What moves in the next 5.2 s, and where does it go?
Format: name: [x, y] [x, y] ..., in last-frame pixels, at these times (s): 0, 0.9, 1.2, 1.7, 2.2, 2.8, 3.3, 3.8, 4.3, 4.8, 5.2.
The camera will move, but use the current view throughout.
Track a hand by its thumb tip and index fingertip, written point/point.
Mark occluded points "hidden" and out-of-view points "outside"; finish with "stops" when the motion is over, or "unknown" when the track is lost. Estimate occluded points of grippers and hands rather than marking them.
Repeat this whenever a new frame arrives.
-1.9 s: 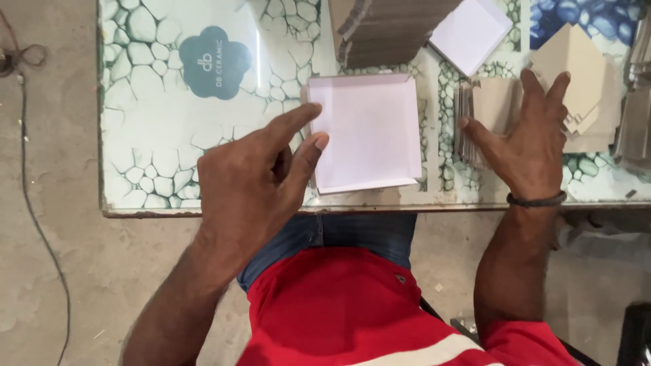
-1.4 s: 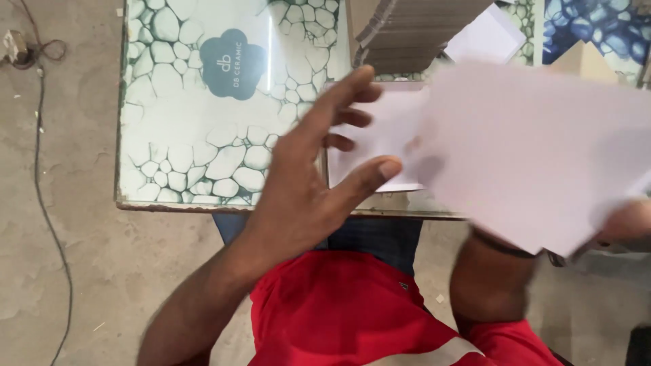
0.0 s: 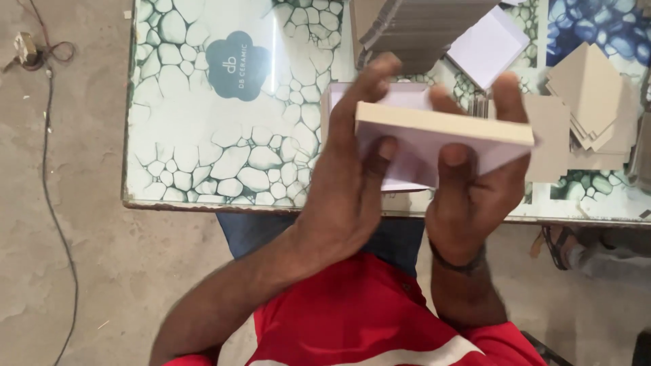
white and tan cardboard box blank: [439, 144] [421, 128] [387, 134] stops
white and tan cardboard box blank: [545, 140] [545, 140] [545, 140] [545, 140] [515, 130] [572, 96] [448, 155] [440, 135] [439, 165] [477, 151] [440, 127]
left hand: [387, 142]/[370, 83] [373, 117]/[362, 42] [355, 115]/[331, 45] [371, 161]/[369, 111] [365, 171]/[361, 126] [375, 173]/[375, 129] [385, 143]/[395, 110] [378, 131]/[375, 93] [400, 157]/[420, 126] [368, 150]/[393, 87] [376, 127]/[381, 76]
right hand: [447, 153]/[489, 107] [465, 118]/[501, 59] [420, 112]/[448, 66] [392, 161]/[394, 127] [474, 131]/[542, 90] [523, 125]/[625, 66] [485, 164]/[483, 111] [491, 144]/[477, 114] [485, 130]/[522, 89] [575, 165]/[525, 78] [469, 150]/[491, 71]

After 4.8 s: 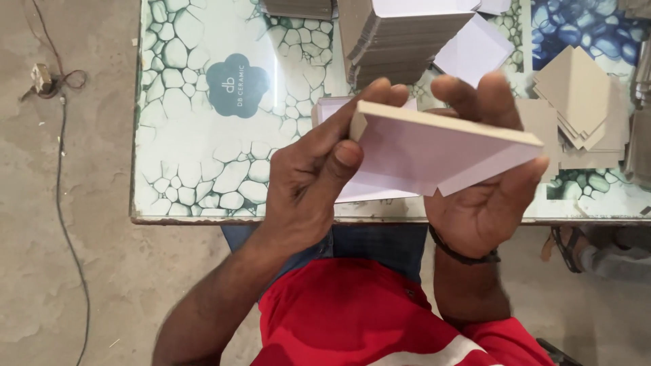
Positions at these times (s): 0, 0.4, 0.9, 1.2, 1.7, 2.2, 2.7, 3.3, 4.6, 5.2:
white and tan cardboard box blank: [432, 148] [404, 130] [374, 147] [372, 144] [373, 140] [373, 140] [373, 140] [373, 140] [373, 140] hidden
white and tan cardboard box blank: [529, 120] [529, 120] [529, 120] [529, 120] [482, 133] [537, 128] [398, 131] [403, 170] [401, 107] [372, 141]
left hand: [348, 155]/[370, 97] [359, 135]/[362, 89] [341, 133]/[327, 79] [338, 123]/[334, 84] [322, 120]/[311, 96] [371, 152]/[344, 81] [346, 151]/[360, 95] [355, 186]/[378, 129] [358, 113]/[330, 47] [336, 147]/[332, 101]
right hand: [546, 162]/[494, 84] [445, 152]/[463, 79] [408, 134]/[427, 88] [409, 126]/[423, 98] [453, 162]/[505, 84] [487, 163]/[493, 94] [518, 180]/[495, 85] [490, 141]/[499, 124] [465, 113]/[482, 68] [412, 140]/[414, 115]

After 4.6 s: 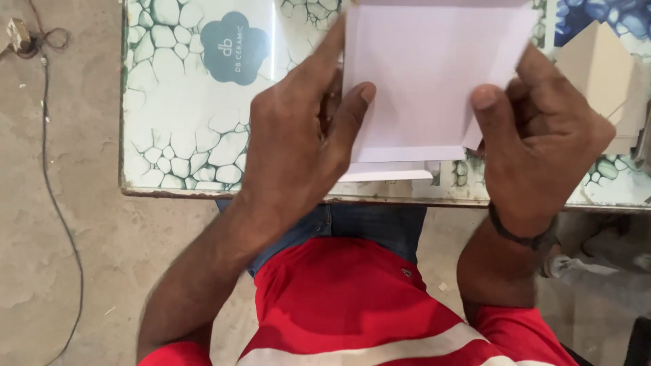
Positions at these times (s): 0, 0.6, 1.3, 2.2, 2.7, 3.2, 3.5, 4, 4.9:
white and tan cardboard box blank: [427, 81] [386, 120] [382, 101] [382, 101] [382, 101] [382, 101] [382, 101] [382, 101] hidden
white and tan cardboard box blank: [538, 96] [538, 96] [537, 111] [458, 147] [442, 149] [434, 175] [451, 132] [442, 118] [389, 121]
left hand: [372, 88]/[343, 8] [343, 126]/[341, 74] [348, 134]/[335, 99] [403, 130]/[410, 109] [397, 153]/[398, 129] [407, 171]/[414, 155] [372, 140]/[385, 56] [409, 127]/[401, 58] [360, 123]/[350, 92]
right hand: [493, 91]/[516, 39] [426, 121]/[431, 92] [501, 96]/[566, 53] [481, 142]/[516, 87] [492, 164]/[463, 116] [457, 155]/[508, 99] [465, 146]/[515, 98] [505, 133]/[500, 93] [430, 137]/[432, 115]

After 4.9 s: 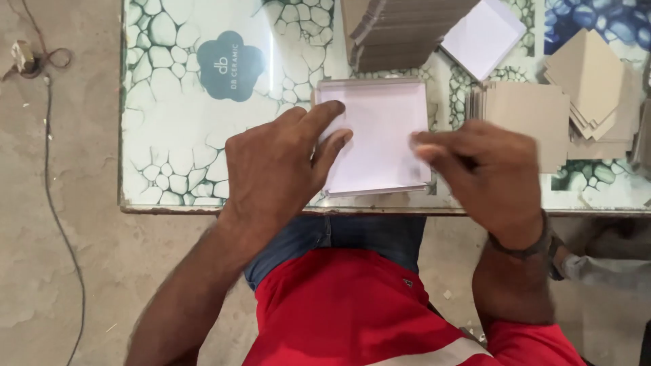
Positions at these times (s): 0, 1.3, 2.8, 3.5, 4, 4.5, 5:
white and tan cardboard box blank: [374, 136] [391, 96] [391, 96] hidden hidden hidden hidden
white and tan cardboard box blank: [527, 114] [415, 150] [425, 180] [370, 140] [368, 134] stops
white and tan cardboard box blank: hidden [518, 130] [518, 130] [518, 130] [518, 130] [554, 105] [425, 165]
left hand: [348, 138]/[337, 108] [365, 158]/[348, 89] [372, 181]/[384, 139] [335, 123]/[318, 72] [336, 147]/[325, 117] [331, 159]/[323, 137] [377, 163]/[364, 103]
right hand: [417, 149]/[418, 127] [443, 167]/[469, 105] [439, 189]/[462, 141] [411, 129]/[429, 91] [495, 103]/[535, 71] [506, 122]/[585, 60] [467, 160]/[489, 110]

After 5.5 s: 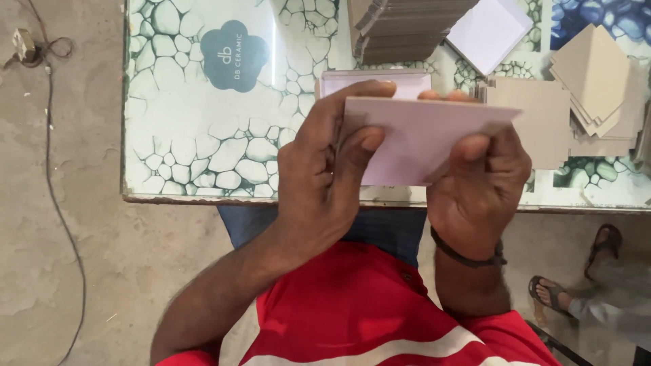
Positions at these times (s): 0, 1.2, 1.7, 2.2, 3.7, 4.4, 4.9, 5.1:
white and tan cardboard box blank: [419, 138] [469, 149] [400, 118] [382, 126] [378, 103] stops
white and tan cardboard box blank: [537, 117] [537, 117] [537, 117] [537, 117] [520, 117] [423, 153] [427, 155] [414, 150]
left hand: [375, 134]/[376, 92] [391, 189]/[420, 156] [358, 104]/[320, 13] [346, 104]/[336, 51] [344, 179]/[349, 159] [380, 144]/[380, 106] [367, 160]/[381, 118] [362, 146]/[362, 120]
right hand: [476, 152]/[459, 116] [535, 153]/[541, 55] [453, 102]/[480, 51] [420, 113]/[438, 83] [478, 132]/[556, 79] [470, 169]/[472, 118] [513, 168]/[499, 111] [449, 173]/[470, 111]

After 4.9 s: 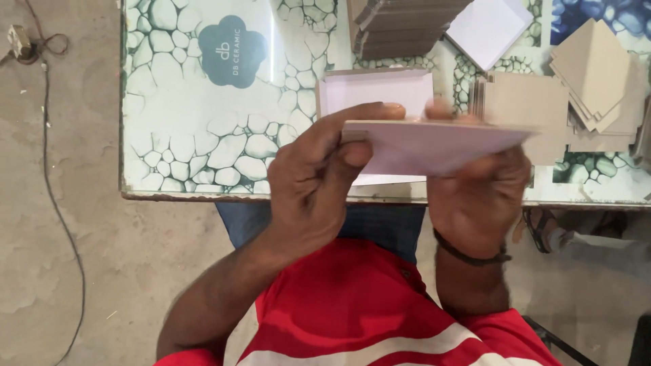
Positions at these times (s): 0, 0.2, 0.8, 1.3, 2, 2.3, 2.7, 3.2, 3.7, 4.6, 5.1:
white and tan cardboard box blank: [427, 145] [413, 140] [465, 135] [442, 117] [377, 125] stops
white and tan cardboard box blank: [529, 110] [529, 110] [529, 110] [529, 110] [529, 110] [529, 110] [529, 110] [527, 109] [466, 165] hidden hidden
left hand: [366, 151]/[381, 109] [361, 138]/[362, 111] [379, 124]/[387, 66] [388, 122]/[369, 54] [330, 106]/[324, 52] [371, 156]/[365, 104] [375, 163]/[364, 109] [369, 161]/[370, 125] [410, 163]/[420, 155] [346, 128]/[374, 110] [402, 141]/[382, 70]
right hand: [514, 160]/[499, 103] [449, 164]/[470, 102] [485, 137]/[534, 91] [477, 130]/[528, 83] [415, 126]/[436, 80] [390, 158]/[394, 134] [496, 94]/[545, 57] [492, 112]/[578, 62] [505, 168]/[523, 131] [505, 134]/[539, 109] [486, 149]/[523, 93]

